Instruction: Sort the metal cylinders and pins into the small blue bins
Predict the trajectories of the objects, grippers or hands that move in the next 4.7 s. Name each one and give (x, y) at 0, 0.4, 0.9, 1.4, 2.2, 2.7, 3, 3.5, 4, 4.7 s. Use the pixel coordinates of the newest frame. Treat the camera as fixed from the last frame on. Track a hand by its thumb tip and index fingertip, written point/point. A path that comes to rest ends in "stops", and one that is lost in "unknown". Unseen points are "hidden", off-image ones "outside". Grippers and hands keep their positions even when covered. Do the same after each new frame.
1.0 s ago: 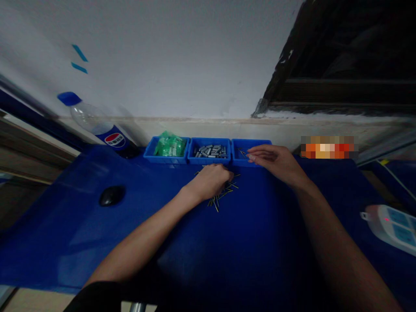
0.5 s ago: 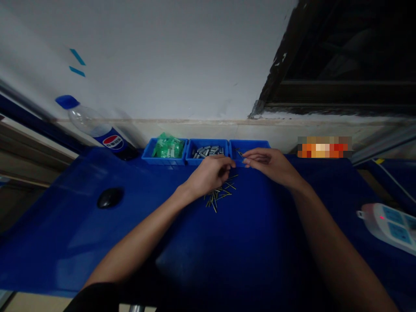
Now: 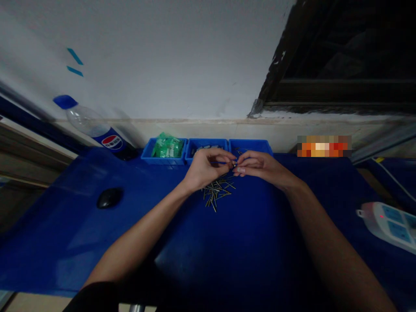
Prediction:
thin metal pin: (235, 165) (234, 161) (248, 149) hidden hidden hidden hidden hidden hidden hidden
thin metal pin: hidden hidden hidden hidden (233, 170) (247, 150) hidden hidden hidden hidden
thin metal pin: hidden hidden hidden (236, 189) (236, 189) (236, 189) (238, 190) (239, 168) (237, 167) (245, 152)
left hand: (233, 166)/(235, 161) (228, 166)/(232, 161) (224, 191)/(231, 191) (221, 182)/(233, 179) (232, 172)/(233, 163) (233, 186)/(238, 188) (232, 185)/(235, 187) (234, 171)/(234, 169) (234, 170)/(232, 168) (229, 177)/(233, 177)
right hand: (238, 172)/(238, 166) (240, 161)/(242, 159) (251, 151)/(251, 148) (246, 156)/(245, 154) (238, 171)/(235, 167) (249, 154)/(249, 148) (246, 157)/(245, 152) (244, 160)/(241, 159) (241, 166)/(241, 164) (247, 155)/(248, 152)

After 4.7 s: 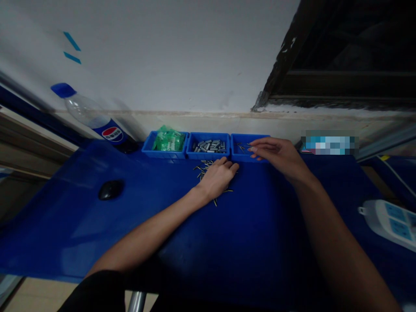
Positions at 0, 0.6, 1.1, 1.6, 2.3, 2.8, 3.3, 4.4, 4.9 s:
thin metal pin: hidden (240, 163) (239, 165) (248, 147) hidden hidden hidden hidden hidden
left hand: (230, 172)/(234, 172) (235, 167)/(244, 161) (236, 165)/(240, 159) (219, 169)/(224, 170) (220, 168)/(225, 171) (229, 161)/(237, 156) (230, 164)/(235, 159) (240, 188)/(243, 189) (231, 170)/(243, 164)
right hand: (250, 149)/(250, 146) (247, 154)/(246, 152) (242, 165)/(241, 163) (250, 152)/(252, 152) (249, 151)/(249, 150) (244, 158)/(241, 156) (242, 164)/(240, 161) (251, 150)/(250, 149) (248, 153)/(247, 151)

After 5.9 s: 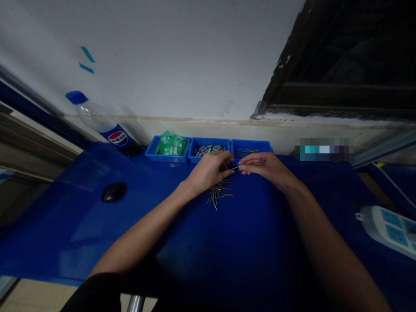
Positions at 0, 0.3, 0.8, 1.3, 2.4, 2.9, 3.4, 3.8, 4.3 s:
thin metal pin: (235, 167) (247, 152) hidden hidden hidden hidden hidden hidden hidden
thin metal pin: hidden hidden hidden (231, 167) (247, 155) hidden hidden hidden hidden
left hand: (231, 171)/(233, 164) (211, 171)/(219, 172) (213, 170)/(220, 173) (222, 169)/(233, 162) (209, 172)/(215, 172) (210, 171)/(217, 173) (211, 168)/(216, 172) (228, 169)/(230, 169) (213, 172)/(219, 175)
right hand: (239, 168)/(238, 166) (252, 155)/(251, 152) (250, 156)/(248, 154) (240, 168)/(236, 164) (250, 155)/(249, 155) (251, 164)/(249, 161) (243, 169)/(241, 167) (235, 173)/(233, 170) (248, 166)/(250, 156)

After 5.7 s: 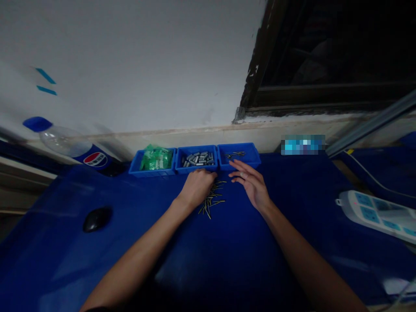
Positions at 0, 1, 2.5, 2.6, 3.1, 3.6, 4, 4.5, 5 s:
left hand: (210, 180)/(214, 180) (218, 176)/(223, 173) (221, 172)/(221, 171) (221, 174)/(222, 173) (222, 178)/(222, 177) (220, 179)/(224, 180) (216, 180)/(221, 178) (220, 185)/(223, 184) (218, 183)/(225, 182)
right hand: (241, 174)/(236, 162) (233, 178)/(228, 174) (241, 172)/(234, 169) (237, 175)/(232, 170) (234, 176)/(231, 171) (234, 177)/(232, 173) (244, 171)/(242, 163) (248, 170)/(241, 164) (248, 170)/(240, 164)

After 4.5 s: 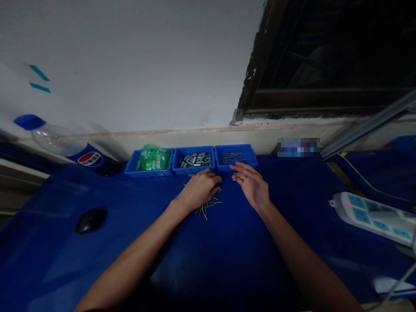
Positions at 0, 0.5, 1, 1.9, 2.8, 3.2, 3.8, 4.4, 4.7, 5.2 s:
left hand: (217, 186)/(221, 185) (215, 184)/(222, 183) (220, 181)/(222, 178) (211, 189)/(218, 188) (218, 179)/(222, 180) (219, 179)/(221, 182) (212, 189)/(219, 186) (211, 185)/(221, 184) (219, 177)/(226, 178) (222, 179)/(222, 179)
right hand: (245, 171)/(238, 165) (246, 171)/(237, 165) (231, 178)/(228, 174) (238, 174)/(234, 166) (235, 174)/(231, 170) (231, 178)/(228, 174) (240, 173)/(237, 162) (241, 174)/(236, 165) (238, 173)/(233, 167) (233, 179)/(229, 175)

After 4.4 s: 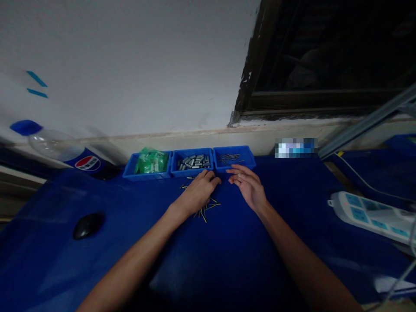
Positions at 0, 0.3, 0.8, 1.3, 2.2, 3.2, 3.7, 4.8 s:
left hand: (209, 187)/(219, 185) (217, 179)/(224, 180) (220, 181)/(220, 181) (215, 196)/(219, 191) (216, 193)/(223, 195) (217, 181)/(221, 184) (202, 185)/(207, 186) (219, 181)/(220, 182)
right hand: (239, 175)/(234, 167) (236, 174)/(231, 168) (231, 181)/(227, 177) (237, 176)/(233, 164) (240, 175)/(233, 168) (232, 179)/(227, 175) (238, 176)/(233, 166) (232, 180)/(226, 178)

